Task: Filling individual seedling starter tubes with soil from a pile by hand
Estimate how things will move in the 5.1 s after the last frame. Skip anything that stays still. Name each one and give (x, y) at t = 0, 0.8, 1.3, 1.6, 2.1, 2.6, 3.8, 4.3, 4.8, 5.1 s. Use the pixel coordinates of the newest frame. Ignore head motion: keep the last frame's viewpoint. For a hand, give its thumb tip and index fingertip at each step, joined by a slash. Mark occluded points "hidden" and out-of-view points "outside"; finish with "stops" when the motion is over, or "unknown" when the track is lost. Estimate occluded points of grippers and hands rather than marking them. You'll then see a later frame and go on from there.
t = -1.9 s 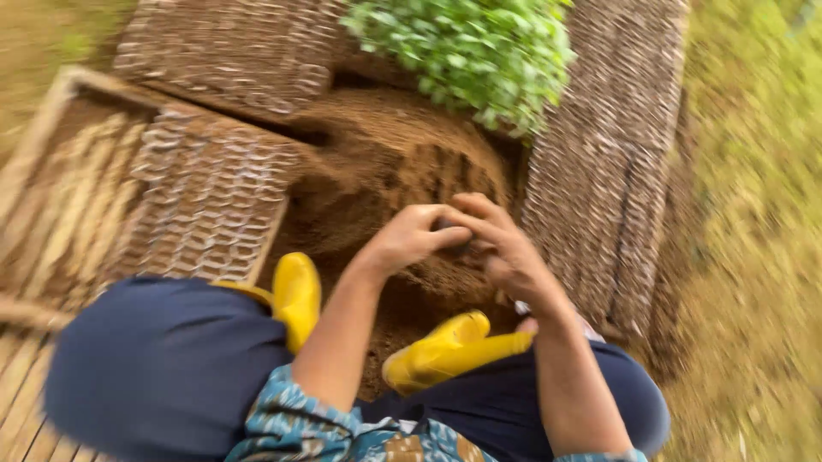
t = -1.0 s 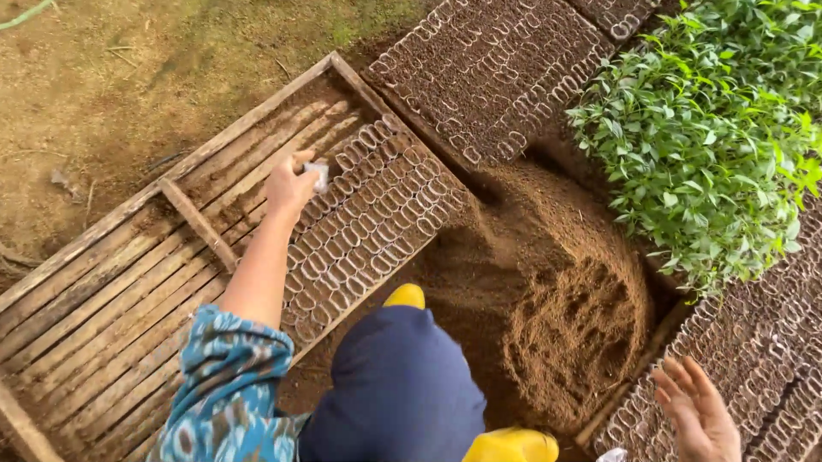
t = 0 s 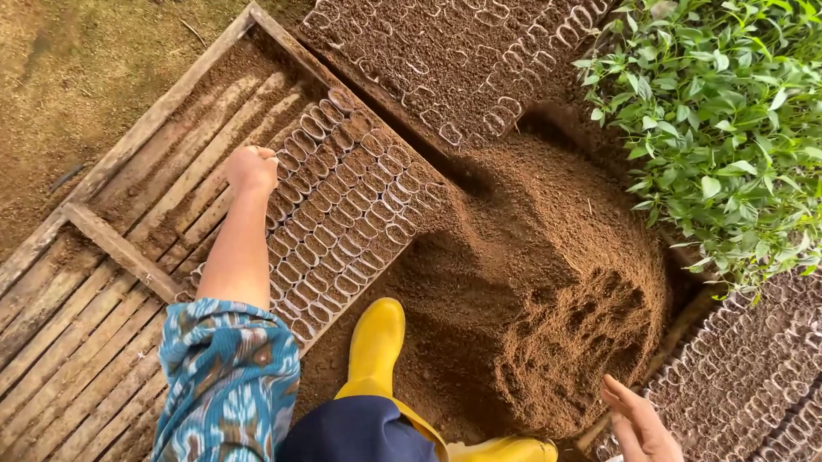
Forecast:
right hand: (615, 423)/(607, 375) outside outside outside outside outside outside outside/(583, 459) outside outside

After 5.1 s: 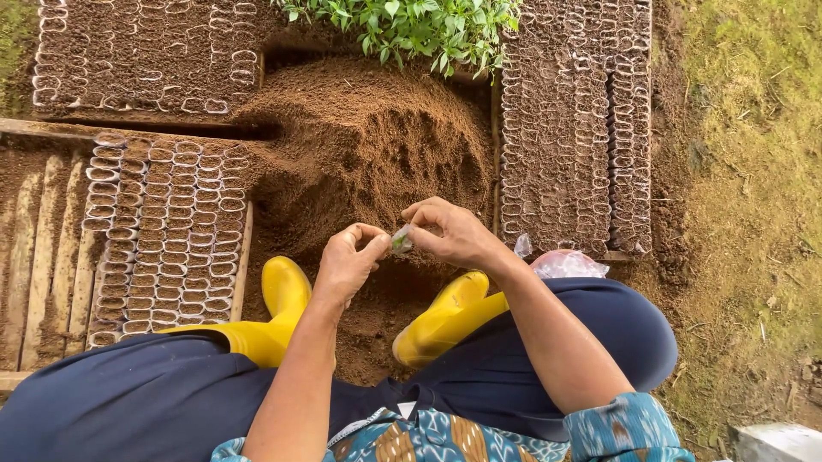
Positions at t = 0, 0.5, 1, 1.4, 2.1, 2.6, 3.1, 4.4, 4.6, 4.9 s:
clear plastic seedling tube: (401, 240) (399, 243) (395, 236) (402, 233) (414, 214) (413, 212) (411, 217) (414, 226) (421, 227) (397, 206)
small green leaf scrap: (398, 241) (391, 247) hidden hidden (681, 277) stops
left hand: (390, 238)/(389, 235) (387, 238)/(388, 234) (388, 230)/(386, 229) (390, 237)/(390, 217) (418, 222)/(403, 211) (401, 216)/(405, 222) (395, 207)/(408, 217) (409, 221)/(411, 224) (411, 223)/(409, 226) (387, 209)/(386, 212)
right hand: (408, 233)/(410, 238) (412, 229)/(407, 227) (405, 236)/(404, 234) (728, 233)/(723, 196) (417, 207)/(416, 207) (432, 190)/(423, 193) (419, 202)/(419, 215) (407, 216)/(417, 223) (416, 203)/(419, 214) (426, 210)/(417, 206)

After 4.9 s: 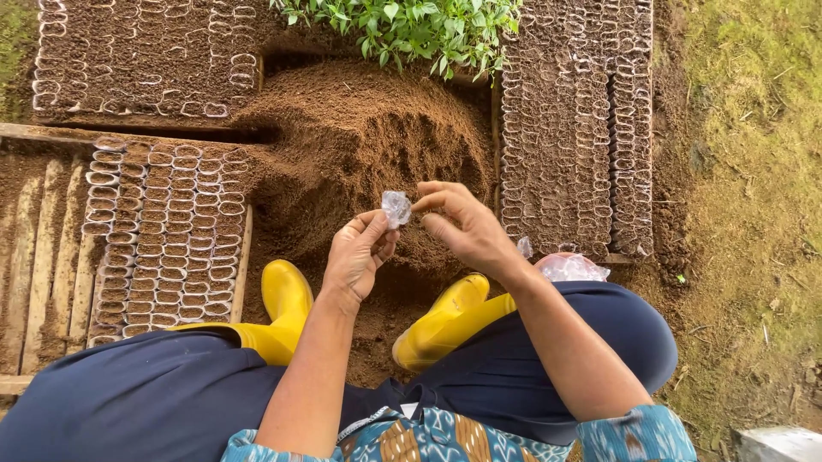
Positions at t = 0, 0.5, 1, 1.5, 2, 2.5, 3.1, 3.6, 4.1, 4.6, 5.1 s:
clear plastic seedling tube: (396, 209) (401, 209) (399, 222) (403, 230) (411, 253) (398, 237) (398, 232) (402, 233) (398, 241) (396, 243) (390, 253)
left hand: (386, 212)/(384, 215) (402, 219)/(395, 218) (389, 217)/(386, 216) (391, 230)/(405, 207) (408, 259)/(402, 249) (395, 254)/(385, 253) (402, 244)/(390, 246) (380, 247)/(394, 243) (393, 250)/(390, 248) (388, 242)/(380, 219) (388, 247)/(391, 246)
right hand: (424, 214)/(415, 210) (409, 222)/(410, 216) (407, 234)/(404, 230) (419, 231)/(417, 227) (414, 243)/(411, 239) (425, 232)/(408, 226) (412, 235)/(389, 227) (412, 244)/(411, 254) (410, 255)/(403, 247) (414, 241)/(407, 250) (407, 259)/(403, 260)

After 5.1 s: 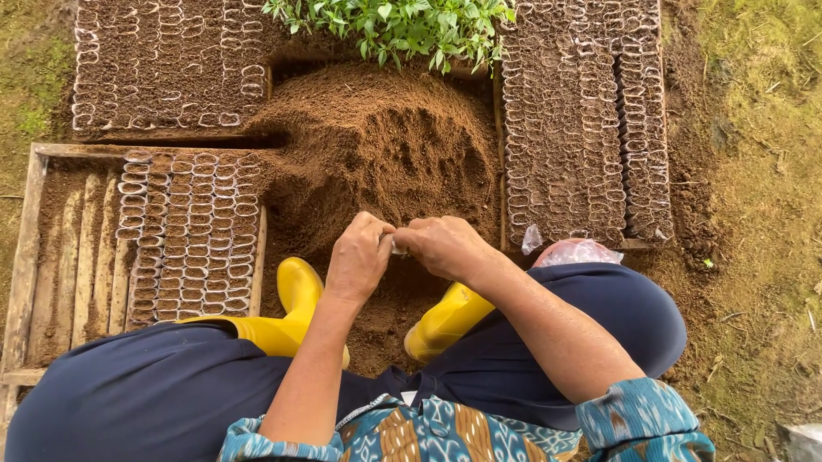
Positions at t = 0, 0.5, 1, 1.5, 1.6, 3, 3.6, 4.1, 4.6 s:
clear plastic seedling tube: (392, 243) (392, 244) (398, 253) (413, 253) (415, 255) (400, 186) stops
left hand: (390, 237)/(393, 236) (358, 229)/(385, 220) (370, 258)/(394, 258) (404, 264)/(401, 263) (408, 265)/(404, 264) (403, 195)/(399, 197) (398, 200)/(398, 203) stops
right hand: (407, 246)/(404, 248) (410, 245)/(406, 248) (413, 257)/(409, 257) (417, 250)/(412, 251) (418, 250)/(412, 251) (425, 219)/(424, 203) (409, 165)/(411, 172) (412, 162)/(398, 161) (413, 196)/(407, 193)

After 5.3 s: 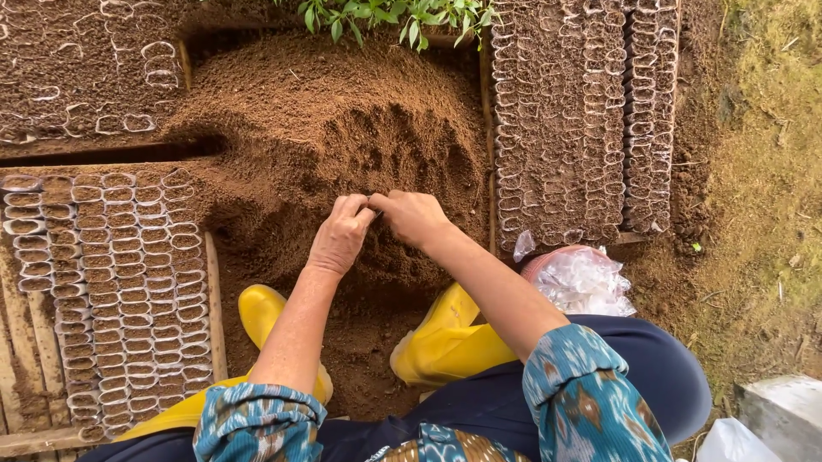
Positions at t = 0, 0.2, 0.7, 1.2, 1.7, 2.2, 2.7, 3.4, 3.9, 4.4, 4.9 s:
clear plastic seedling tube: (372, 209) (370, 214) (373, 207) (374, 206) (375, 202) (374, 205) (376, 210) (373, 208) (372, 206) (366, 241) (380, 260)
left hand: (369, 217)/(368, 220) (366, 215)/(366, 220) (368, 216)/(366, 221) (369, 214)/(367, 219) (369, 215)/(368, 219) (369, 214)/(367, 219) (367, 211)/(367, 215) (364, 210)/(365, 216) (361, 213)/(348, 184) (393, 256)/(383, 216) (410, 273)/(405, 246)
right hand: (388, 214)/(373, 207) (387, 202)/(376, 204) (388, 201)/(372, 206) (396, 223)/(395, 189) (387, 192)/(386, 190) (398, 189)/(379, 168) (401, 218)/(400, 206) (391, 206)/(375, 207) (397, 204)/(385, 200) (396, 255)/(373, 241) (426, 273)/(371, 269)

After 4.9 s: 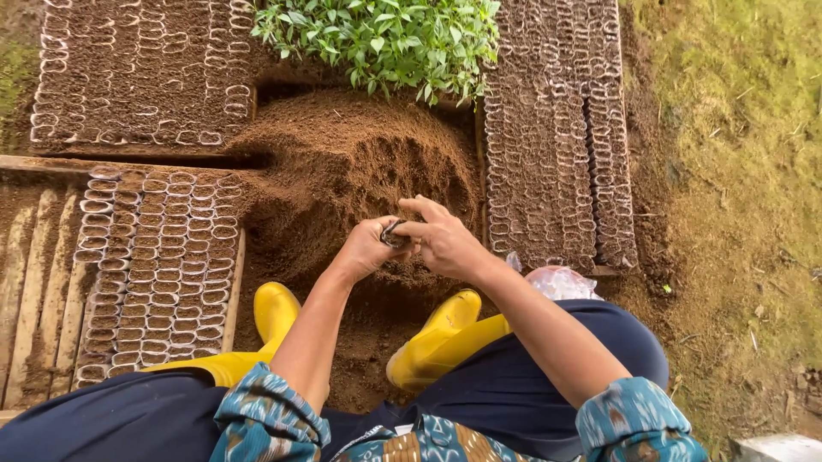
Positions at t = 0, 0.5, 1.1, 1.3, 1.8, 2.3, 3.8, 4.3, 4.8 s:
clear plastic seedling tube: (394, 234) (391, 229) (394, 228) (392, 224) (389, 228) (380, 227) (374, 226) (389, 232) (381, 224)
left hand: (416, 250)/(414, 231) (416, 246)/(410, 218) (400, 251)/(404, 206) (381, 222)/(389, 201) (398, 244)/(391, 215) (400, 243)/(390, 210) (393, 229)/(387, 210) (407, 242)/(402, 224) (405, 243)/(402, 220)
right hand: (431, 240)/(387, 234) (421, 236)/(390, 233) (401, 232)/(401, 227) (408, 224)/(405, 227) (421, 213)/(401, 207) (391, 234)/(389, 233) (408, 256)/(404, 247) (427, 176)/(418, 187) (419, 225)/(383, 223)

